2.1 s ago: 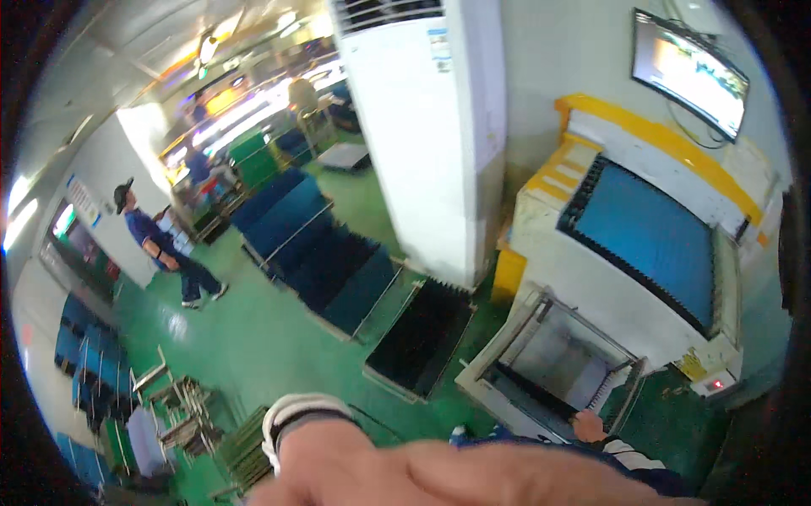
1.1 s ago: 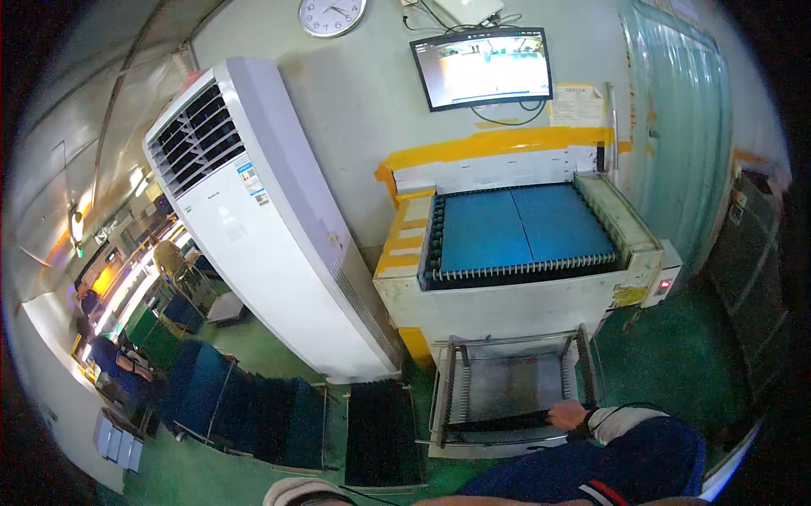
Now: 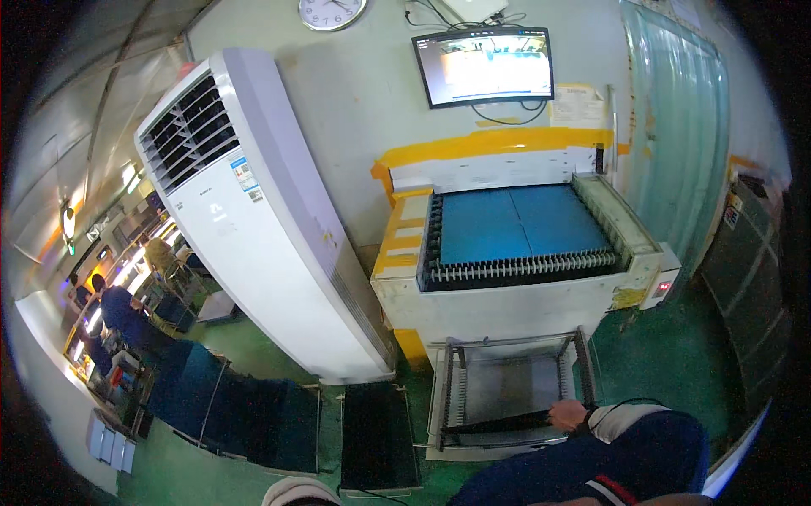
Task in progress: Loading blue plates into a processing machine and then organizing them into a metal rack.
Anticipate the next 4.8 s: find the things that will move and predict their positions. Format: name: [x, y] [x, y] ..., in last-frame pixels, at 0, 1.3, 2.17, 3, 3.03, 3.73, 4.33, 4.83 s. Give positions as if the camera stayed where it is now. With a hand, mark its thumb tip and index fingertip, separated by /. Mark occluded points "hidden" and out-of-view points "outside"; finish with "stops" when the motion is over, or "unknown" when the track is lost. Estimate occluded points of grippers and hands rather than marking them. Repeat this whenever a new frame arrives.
pair of blue plates: [499, 424] [499, 421] [499, 422] [486, 427] [480, 426] [509, 418] [504, 422] [491, 423]
right hand: [547, 425]/[550, 429] [548, 418]/[549, 414] [551, 416]/[554, 412] stops

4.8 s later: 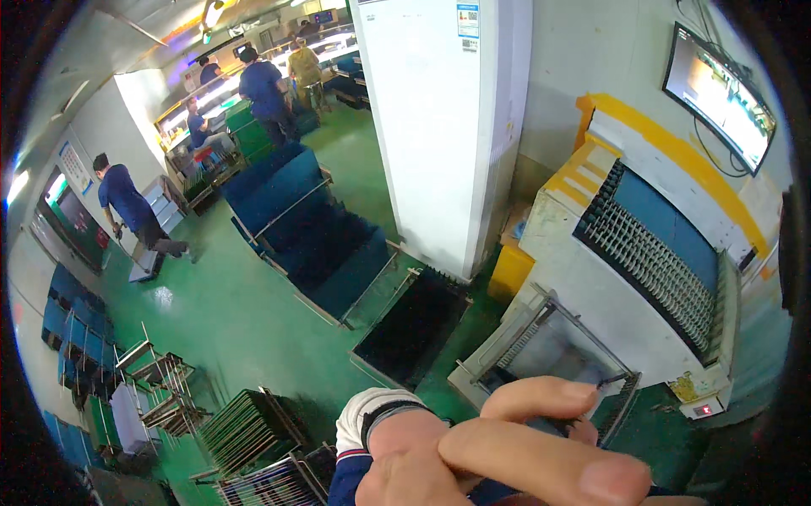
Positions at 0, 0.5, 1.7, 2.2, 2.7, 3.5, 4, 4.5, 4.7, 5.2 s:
pair of blue plates: [525, 392] [515, 384] [531, 402] [551, 415] [551, 417] hidden hidden [551, 404] stops

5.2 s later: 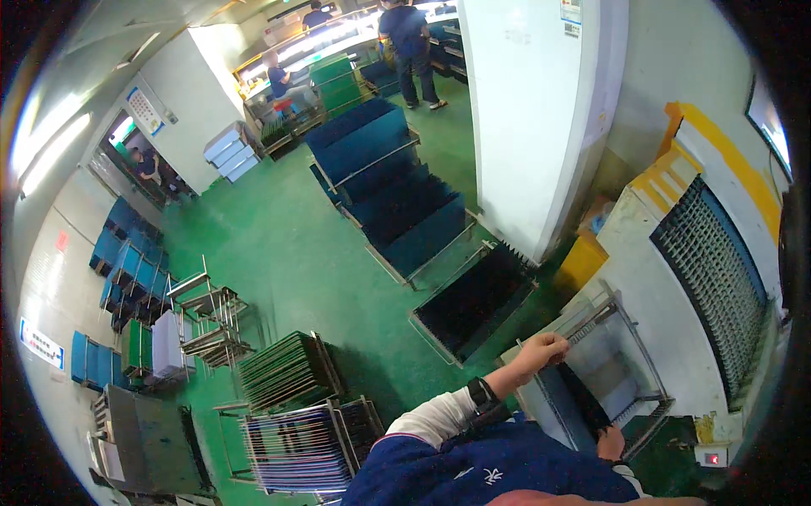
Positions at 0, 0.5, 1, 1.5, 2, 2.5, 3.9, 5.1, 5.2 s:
pair of blue plates: [583, 400] [576, 395] [580, 398] [577, 400] [577, 400] [620, 388] [717, 320] [740, 287] [740, 283]
left hand: [566, 344]/[564, 351] [554, 368]/[541, 350] [560, 366]/[548, 347] [556, 365]/[546, 349] [556, 367]/[546, 346] [553, 367]/[541, 346] [626, 303]/[629, 301] [680, 292]/[685, 271] [683, 287]/[685, 265]
right hand: [600, 433]/[606, 430] [601, 432]/[604, 431] [597, 434]/[602, 435] [594, 435]/[597, 436] [596, 438]/[598, 437] [649, 433]/[656, 430] [723, 376]/[723, 371] [724, 360]/[734, 352] [726, 357]/[736, 349]

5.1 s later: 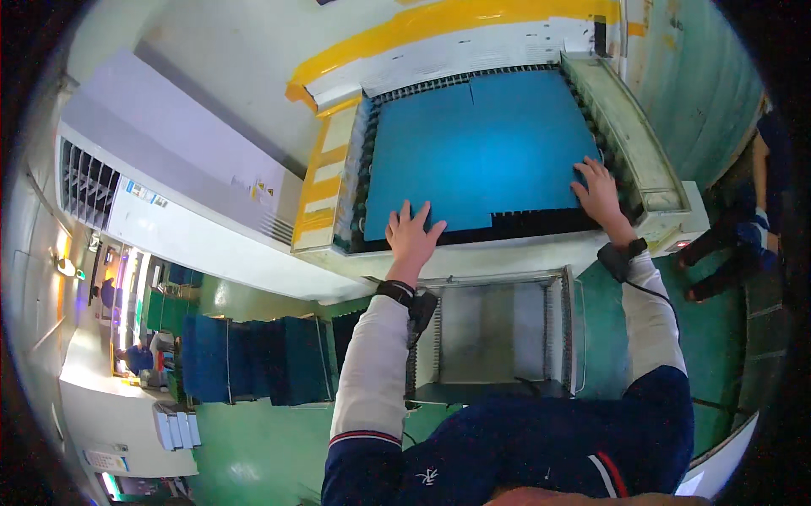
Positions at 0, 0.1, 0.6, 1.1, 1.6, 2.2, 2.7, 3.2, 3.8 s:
pair of blue plates: [479, 154] [477, 148] [471, 130] [473, 142] [421, 188] stops
single blue plate: [482, 393] [482, 393] [482, 393] [482, 393] [482, 393] [461, 399] [443, 386] [475, 258] [476, 223]
left hand: [443, 226]/[427, 204] [441, 217]/[426, 196] [438, 193]/[421, 173] [399, 298]/[392, 288] [409, 396]/[407, 395] [426, 408]/[425, 408] [419, 421]/[423, 423] [416, 419]/[421, 419] [422, 412]/[424, 412]
right hand: [576, 186]/[579, 165] [575, 180]/[578, 160] [570, 161]/[573, 143] [570, 142]/[573, 126] [494, 351]/[485, 338] [498, 393]/[500, 388] [506, 383]/[514, 372] [533, 279]/[537, 274] [502, 254]/[495, 268]

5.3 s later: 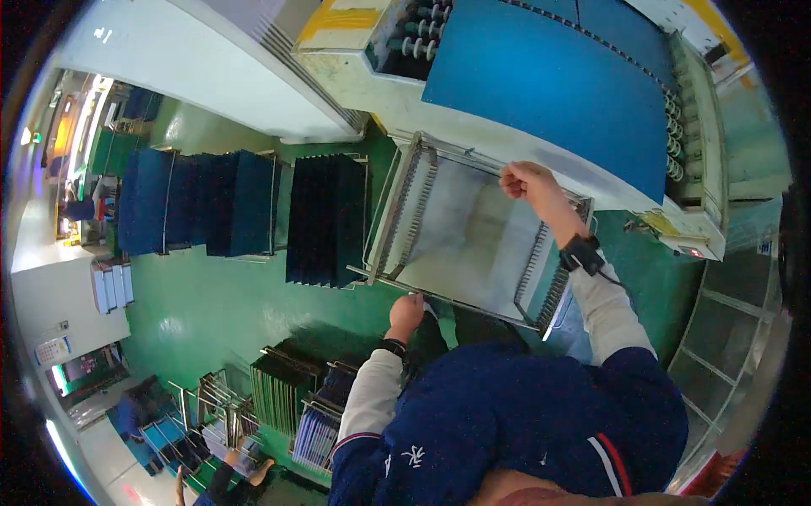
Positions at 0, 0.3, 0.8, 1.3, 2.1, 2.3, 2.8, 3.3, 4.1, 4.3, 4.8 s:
slotted metal rack: [469, 234] [465, 232] [464, 243] [466, 231] [471, 232] [472, 238] [478, 239] [472, 249] [309, 290] [264, 312] [203, 352]
left hand: [423, 297]/[417, 305] [423, 300]/[432, 309] [426, 302]/[431, 314] [399, 259]/[380, 250] [404, 247]/[387, 241] [405, 248]/[391, 245] [408, 243]/[397, 242] [404, 252]/[397, 250] [279, 343]/[290, 344] [261, 370]/[269, 373] [242, 405]/[246, 405]
right hand: [515, 162]/[506, 172] [472, 154]/[477, 167] [462, 158]/[474, 163] [467, 153]/[475, 157] [481, 147]/[474, 148] [485, 156]/[478, 159] [565, 207]/[565, 211] [545, 228]/[547, 234] [428, 227]/[434, 222] [319, 220]/[335, 209] [204, 264]/[212, 259]

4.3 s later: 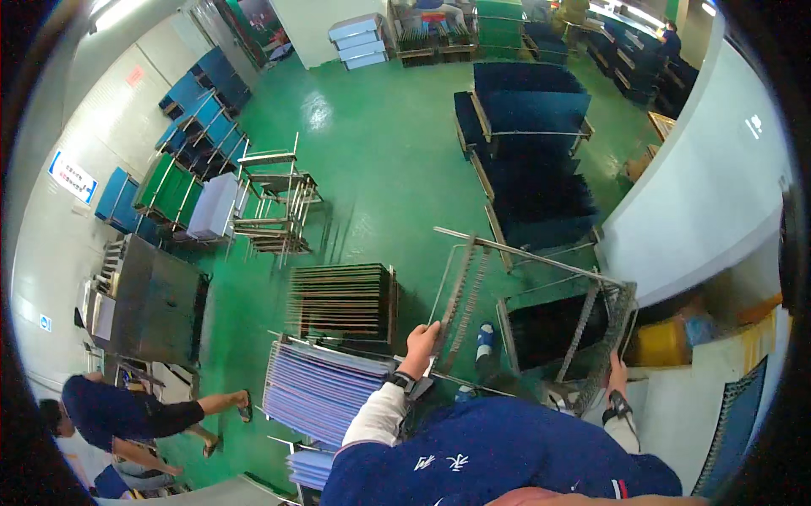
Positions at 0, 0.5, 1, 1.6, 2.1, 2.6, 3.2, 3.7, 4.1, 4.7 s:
slotted metal rack: [530, 323] [454, 233] [370, 172] [294, 147] [249, 140] [254, 164] [256, 163] [273, 157] [273, 157] hidden
left hand: [442, 321]/[440, 332] [372, 294]/[376, 301] [330, 256]/[335, 263] [290, 233]/[296, 234] [255, 217]/[264, 216] [265, 227]/[272, 226] [271, 235]/[270, 245] [295, 230]/[297, 234] [326, 170]/[324, 174] [404, 142]/[403, 148]
right hand: [617, 354]/[616, 357] [545, 222]/[552, 234] [450, 136]/[458, 145] [352, 109]/[361, 117] [275, 113]/[284, 119] [288, 142]/[292, 145] [289, 145]/[291, 143] [402, 179]/[407, 183] [404, 193]/[406, 198] [449, 252]/[452, 254]

